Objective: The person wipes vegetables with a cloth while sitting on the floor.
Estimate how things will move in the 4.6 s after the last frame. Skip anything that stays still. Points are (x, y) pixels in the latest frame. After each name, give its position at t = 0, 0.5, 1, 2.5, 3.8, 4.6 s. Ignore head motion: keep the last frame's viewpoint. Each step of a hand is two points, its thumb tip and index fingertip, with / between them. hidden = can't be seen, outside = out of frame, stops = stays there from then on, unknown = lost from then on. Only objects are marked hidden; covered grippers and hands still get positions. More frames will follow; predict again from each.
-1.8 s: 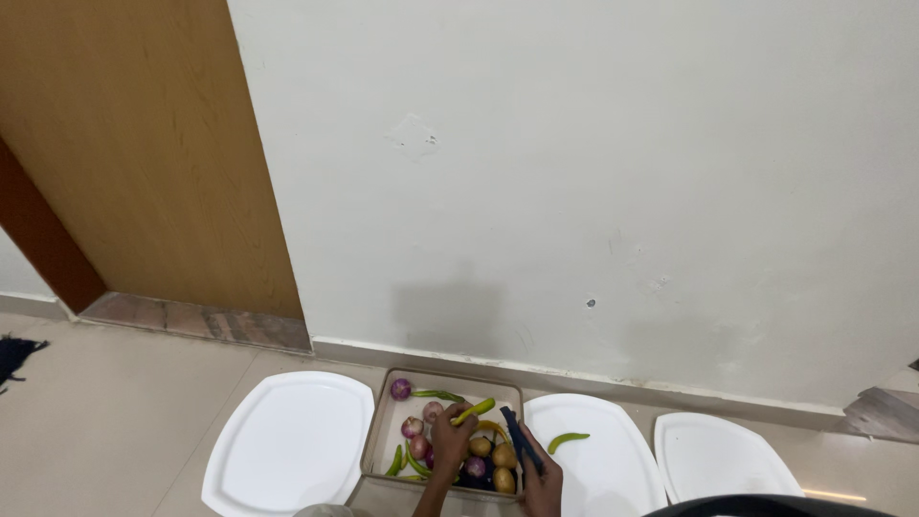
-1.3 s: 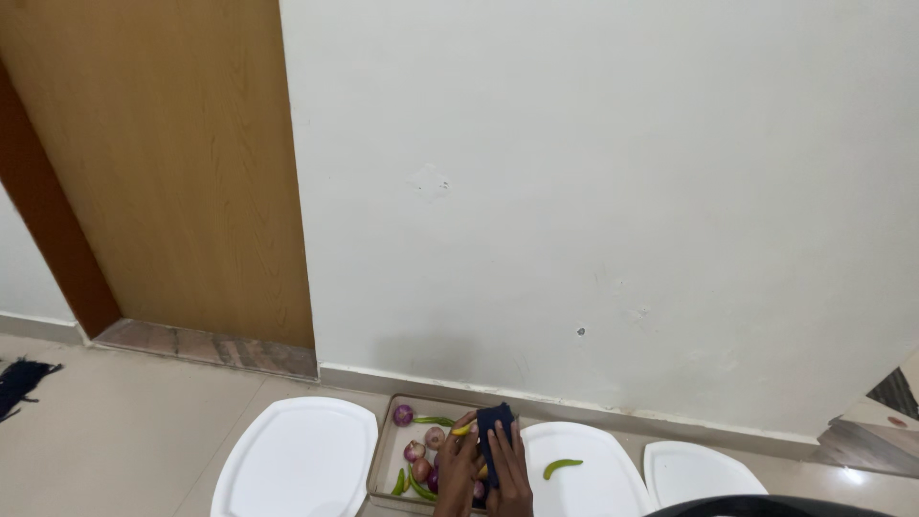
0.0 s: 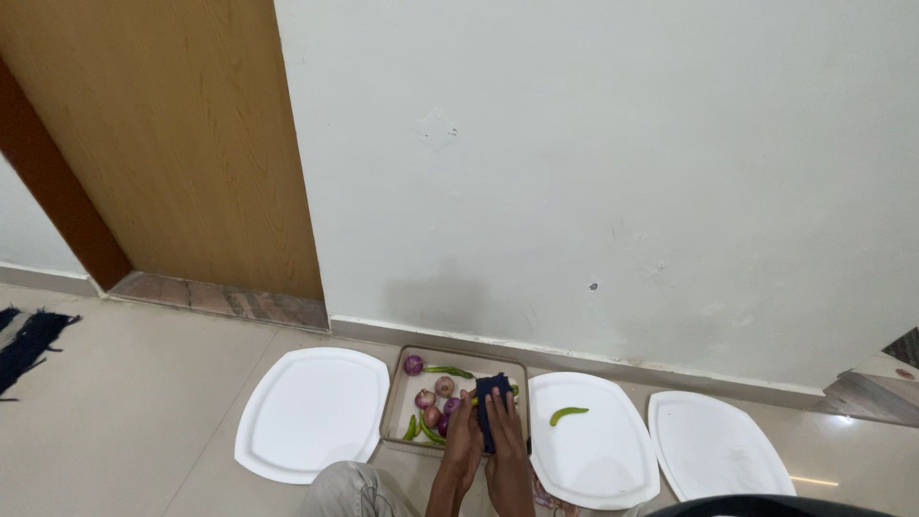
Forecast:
dark blue cloth: (492, 402) (500, 406) (505, 406) (516, 425) (498, 403) (477, 404)
long light green chili pepper: (487, 398) (500, 403) (504, 403) (512, 408) (480, 400) (496, 402)
left hand: (464, 393)/(489, 388) (485, 401)/(505, 408) (480, 403)/(497, 392) (494, 423)/(499, 402) (455, 403)/(474, 391) (453, 405)/(478, 397)
right hand: (500, 450)/(490, 395) (522, 454)/(512, 397) (513, 458)/(501, 403) (518, 422)/(519, 407) (501, 457)/(493, 393) (488, 449)/(469, 396)

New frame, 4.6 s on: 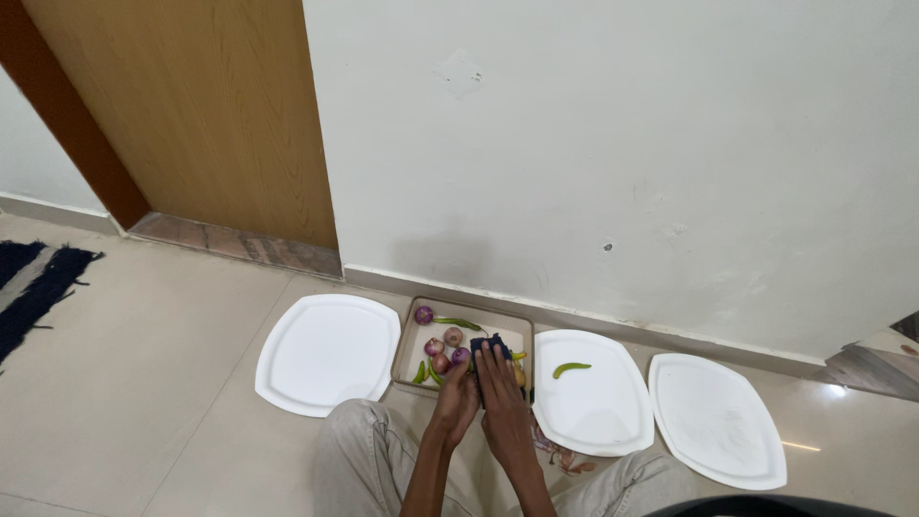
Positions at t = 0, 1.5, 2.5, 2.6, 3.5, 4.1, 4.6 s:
dark blue cloth: (490, 358) (494, 360) (503, 357) (510, 357) (513, 363) (500, 366) (513, 362)
long light green chili pepper: (507, 358) (504, 340) (518, 348) (507, 351) (528, 358) (522, 360) (498, 353)
left hand: (464, 358)/(488, 352) (467, 346)/(483, 336) (482, 344)/(497, 343) (485, 347)/(498, 344) (492, 353)/(502, 332) (477, 346)/(493, 330) (480, 348)/(499, 341)
right hand: (498, 401)/(483, 349) (499, 404)/(485, 349) (507, 402)/(493, 348) (514, 403)/(503, 346) (513, 411)/(508, 353) (500, 403)/(490, 355) (508, 404)/(505, 353)

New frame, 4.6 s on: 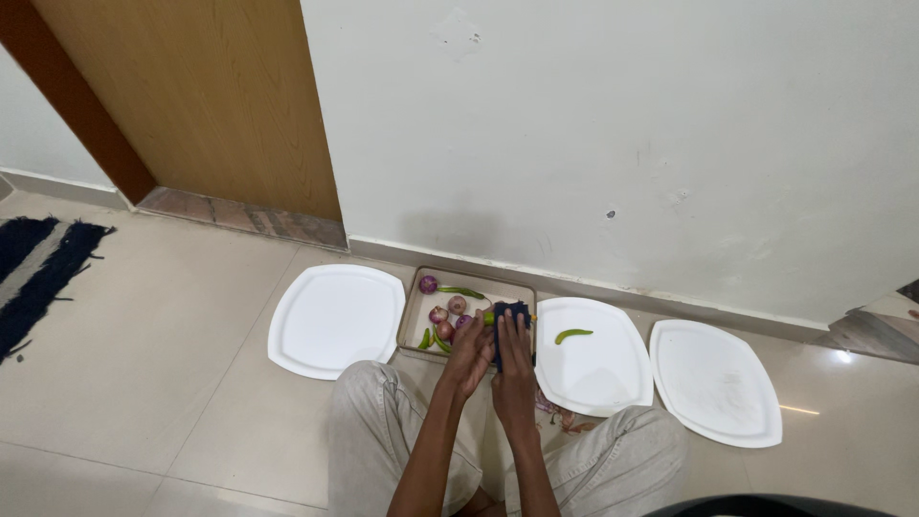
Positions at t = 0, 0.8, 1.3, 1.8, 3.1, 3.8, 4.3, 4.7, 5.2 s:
dark blue cloth: (511, 325) (500, 328) (494, 330) (497, 326) (505, 319) (517, 319) (493, 319) (492, 323) (491, 326)
long light green chili pepper: (497, 317) (486, 322) (515, 315) (518, 314) (500, 312) (498, 314) (505, 317) stops
left hand: (479, 312)/(498, 306) (468, 312)/(488, 297) (469, 315)/(494, 311) (474, 312)/(492, 295) (473, 306)/(487, 303) (468, 316)/(490, 304) (468, 314)/(484, 313) (467, 320)/(483, 323) (465, 318)/(482, 323)
right hand: (506, 365)/(503, 315) (504, 375)/(494, 319) (498, 370)/(484, 322) (499, 366)/(487, 317) (500, 357)/(498, 311) (516, 358)/(513, 306) (491, 359)/(483, 311) (486, 358)/(480, 315) (494, 367)/(481, 317)

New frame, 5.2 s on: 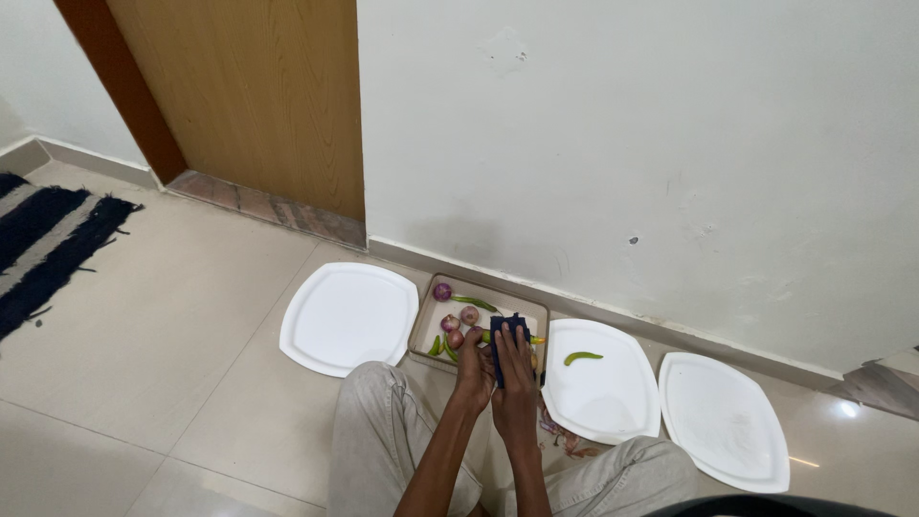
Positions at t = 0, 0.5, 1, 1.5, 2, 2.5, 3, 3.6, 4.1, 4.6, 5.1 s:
dark blue cloth: (508, 340) (522, 337) (516, 335) (513, 336) (523, 338) (530, 339) (527, 339) (514, 336) (520, 341) (516, 344) (526, 347)
long light green chili pepper: (514, 337) (520, 337) (539, 336) (535, 327) (517, 330) (514, 329) (524, 337) (534, 332) (539, 333) (534, 341) (515, 340)
left hand: (479, 330)/(496, 336) (493, 321)/(505, 331) (495, 326)/(515, 327) (490, 332)/(508, 329) (492, 322)/(511, 328) (493, 324)/(513, 318) (498, 331)/(515, 331) (488, 333)/(504, 330) (500, 331)/(513, 328) (491, 330)/(507, 337) (496, 333)/(515, 324)
right hand: (507, 381)/(499, 330) (521, 385)/(515, 327) (508, 377)/(507, 328) (507, 376)/(506, 328) (518, 381)/(514, 330) (519, 381)/(521, 330) (522, 377)/(522, 330) (508, 370)/(507, 329) (514, 375)/(512, 333) (512, 383)/(510, 335) (515, 389)/(519, 337)

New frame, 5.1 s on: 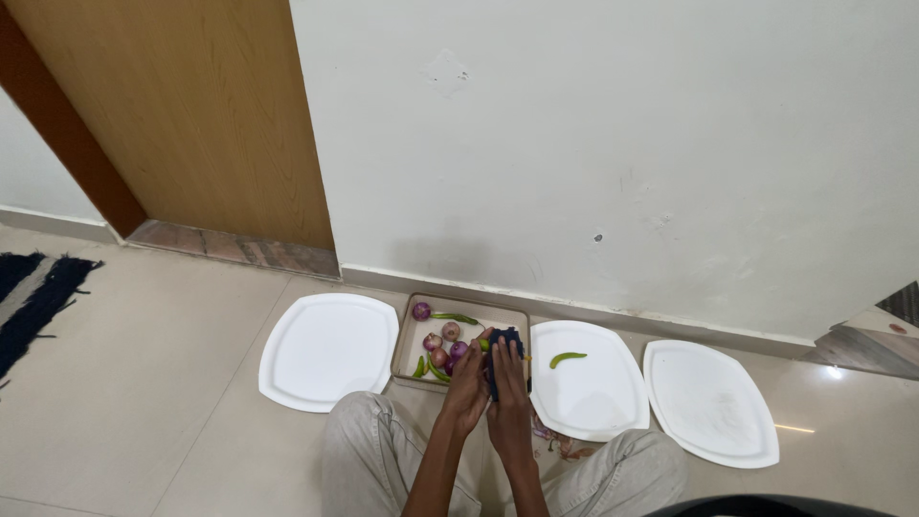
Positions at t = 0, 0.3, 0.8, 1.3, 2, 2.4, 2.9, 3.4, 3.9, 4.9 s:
long light green chili pepper: (494, 346) (489, 343) (485, 345) (515, 340) (489, 345) (512, 340) (512, 341) (488, 339) stops
right hand: (499, 396)/(496, 344) (510, 400)/(505, 341) (501, 395)/(492, 340) (485, 382)/(481, 340) (498, 387)/(492, 339) (488, 381)/(480, 341) (489, 383)/(481, 342) (503, 389)/(490, 340) (508, 391)/(499, 337) (514, 383)/(506, 332)

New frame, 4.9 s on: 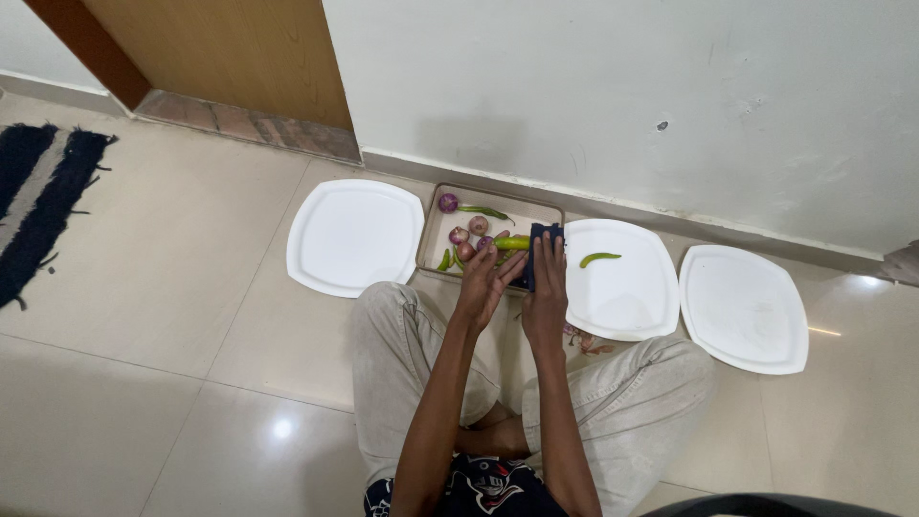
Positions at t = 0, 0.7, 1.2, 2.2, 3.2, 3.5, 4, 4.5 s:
dark blue cloth: (546, 248) (519, 251) (535, 252) (544, 255) (530, 253) (510, 256) (535, 256) (527, 259)
long light green chili pepper: (520, 243) (539, 256) (514, 245) (515, 251) (507, 252) (529, 241) (516, 246) (544, 247)
right hand: (541, 289)/(538, 236) (512, 286)/(509, 242) (534, 300)/(528, 244) (544, 302)/(540, 245) (532, 297)/(522, 244) (509, 294)/(500, 249) (532, 301)/(523, 249) (520, 296)/(514, 252)

